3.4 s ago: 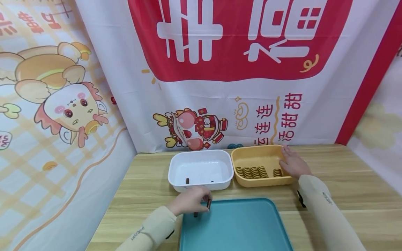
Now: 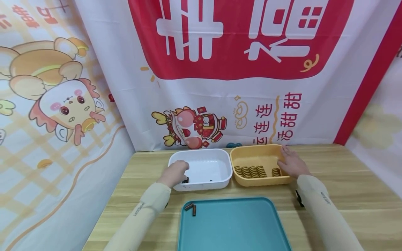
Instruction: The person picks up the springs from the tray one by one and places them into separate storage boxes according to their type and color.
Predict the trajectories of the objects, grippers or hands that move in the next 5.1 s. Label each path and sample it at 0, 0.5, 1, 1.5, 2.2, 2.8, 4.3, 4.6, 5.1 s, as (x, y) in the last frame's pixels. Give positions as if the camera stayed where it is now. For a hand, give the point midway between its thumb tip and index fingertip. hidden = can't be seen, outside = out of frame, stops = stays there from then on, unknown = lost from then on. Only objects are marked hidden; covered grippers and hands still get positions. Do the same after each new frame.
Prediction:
small brown spring: (194, 210) hidden hidden hidden hidden hidden (203, 174) (196, 162) (190, 161)
left hand: (185, 174) (199, 198) (197, 208) (195, 209) (196, 209) (200, 209) (200, 173) (193, 161) (188, 160)

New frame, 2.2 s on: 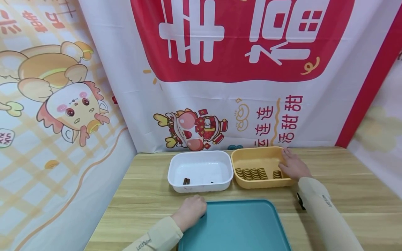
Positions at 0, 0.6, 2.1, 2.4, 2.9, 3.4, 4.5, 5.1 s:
small brown spring: hidden hidden (204, 175) (197, 163) (191, 162) (188, 175) (192, 183) (195, 183)
left hand: (197, 210) (201, 210) (201, 174) (194, 162) (189, 161) (187, 173) (188, 179) (192, 186)

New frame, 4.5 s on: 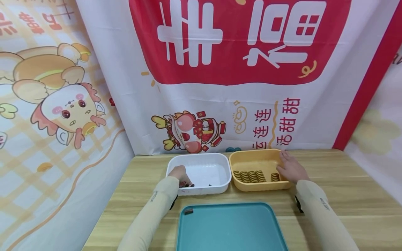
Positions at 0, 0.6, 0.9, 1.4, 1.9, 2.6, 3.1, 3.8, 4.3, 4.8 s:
small brown spring: (188, 211) (188, 211) hidden hidden hidden hidden (199, 204) (196, 192) (186, 174) (183, 176)
left hand: (185, 181) (190, 188) (191, 204) (189, 208) (189, 209) (191, 210) (193, 204) (196, 190) (183, 172) (181, 176)

